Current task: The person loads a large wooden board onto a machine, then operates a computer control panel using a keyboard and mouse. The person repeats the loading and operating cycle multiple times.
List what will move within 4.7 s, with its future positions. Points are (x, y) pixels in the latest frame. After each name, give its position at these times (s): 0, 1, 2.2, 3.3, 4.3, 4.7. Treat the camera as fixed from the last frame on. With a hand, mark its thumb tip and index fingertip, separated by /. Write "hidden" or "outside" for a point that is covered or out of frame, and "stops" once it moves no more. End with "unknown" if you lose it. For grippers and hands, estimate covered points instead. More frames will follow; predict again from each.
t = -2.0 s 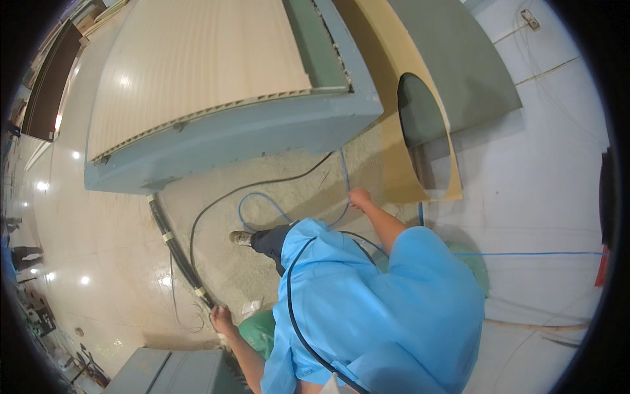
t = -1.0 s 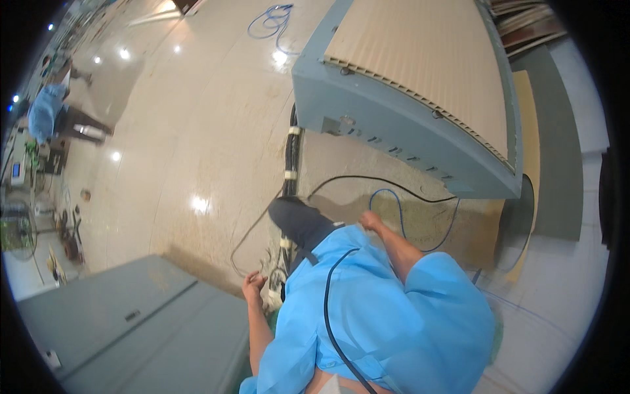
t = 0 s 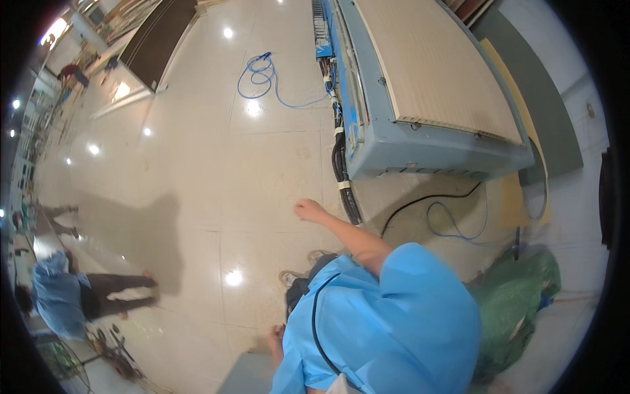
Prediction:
large light wooden board: (438, 64) (438, 64) (438, 64) (438, 64) outside outside
left hand: (270, 325)/(274, 323) (218, 178)/(220, 182) (255, 29)/(255, 33) outside outside outside
right hand: (296, 210)/(298, 213) (325, 140)/(325, 145) (316, 25)/(316, 28) outside stops

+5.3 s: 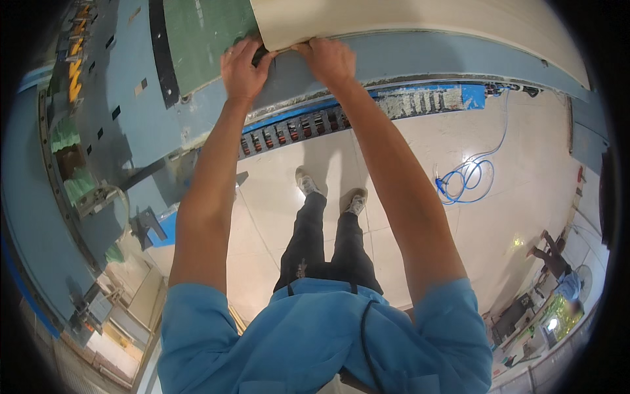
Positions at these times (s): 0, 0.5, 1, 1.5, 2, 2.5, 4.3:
large light wooden board: (413, 14) (431, 5) hidden hidden hidden hidden hidden
left hand: (274, 52)/(263, 43) (273, 49)/(260, 38) (263, 48)/(251, 38) (360, 193)/(361, 191) (484, 177)/(486, 170) (486, 140)/(484, 138) (574, 195)/(573, 195)
right hand: (292, 46)/(311, 51) (290, 42)/(309, 44) (299, 69)/(307, 72) (411, 313)/(407, 310) (439, 251)/(434, 249) (491, 246)/(487, 244) unknown

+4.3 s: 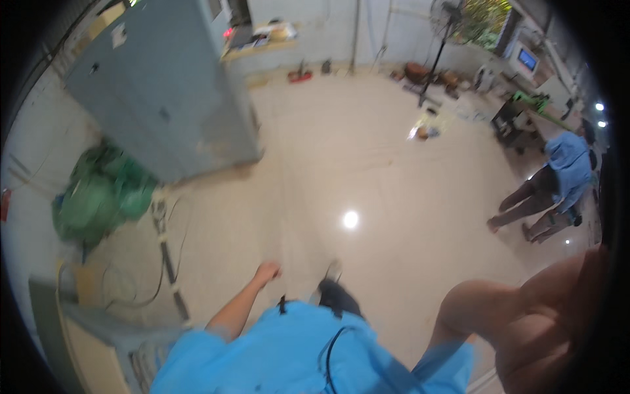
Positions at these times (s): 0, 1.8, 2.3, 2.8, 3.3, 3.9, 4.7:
left hand: (279, 265)/(280, 270) (278, 60)/(276, 67) (279, 68)/(280, 74) (279, 65)/(279, 70) stops

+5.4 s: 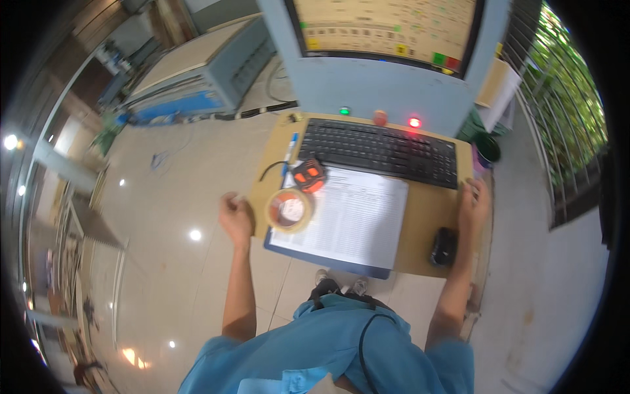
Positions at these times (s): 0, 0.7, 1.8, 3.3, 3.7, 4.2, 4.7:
left hand: (240, 202)/(235, 196) (243, 198)/(238, 195) (238, 195)/(240, 195) (252, 195)/(251, 195) (256, 197)/(252, 192) stops
right hand: (468, 185)/(472, 180) (470, 184)/(471, 180) (461, 184)/(464, 178) (470, 229)/(471, 222) (461, 224)/(466, 214) (433, 178)/(431, 167) (450, 221)/(466, 205)

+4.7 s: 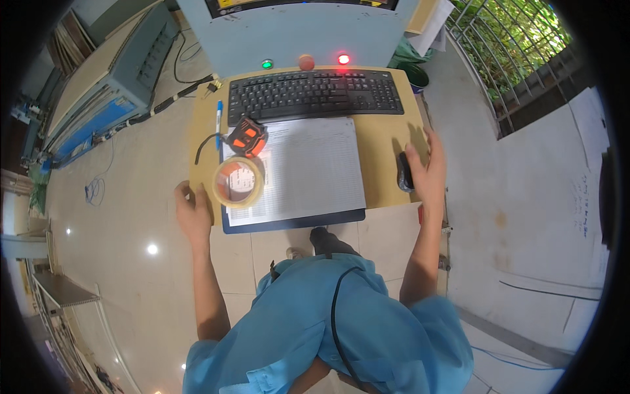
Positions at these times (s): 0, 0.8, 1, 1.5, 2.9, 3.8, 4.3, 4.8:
right hand: (407, 146)/(420, 128) (395, 163)/(411, 145) (394, 164)/(408, 146) (388, 168)/(392, 151) (403, 133)/(407, 119) (395, 96)/(388, 86) (396, 94)/(390, 85) (409, 129)/(418, 112)

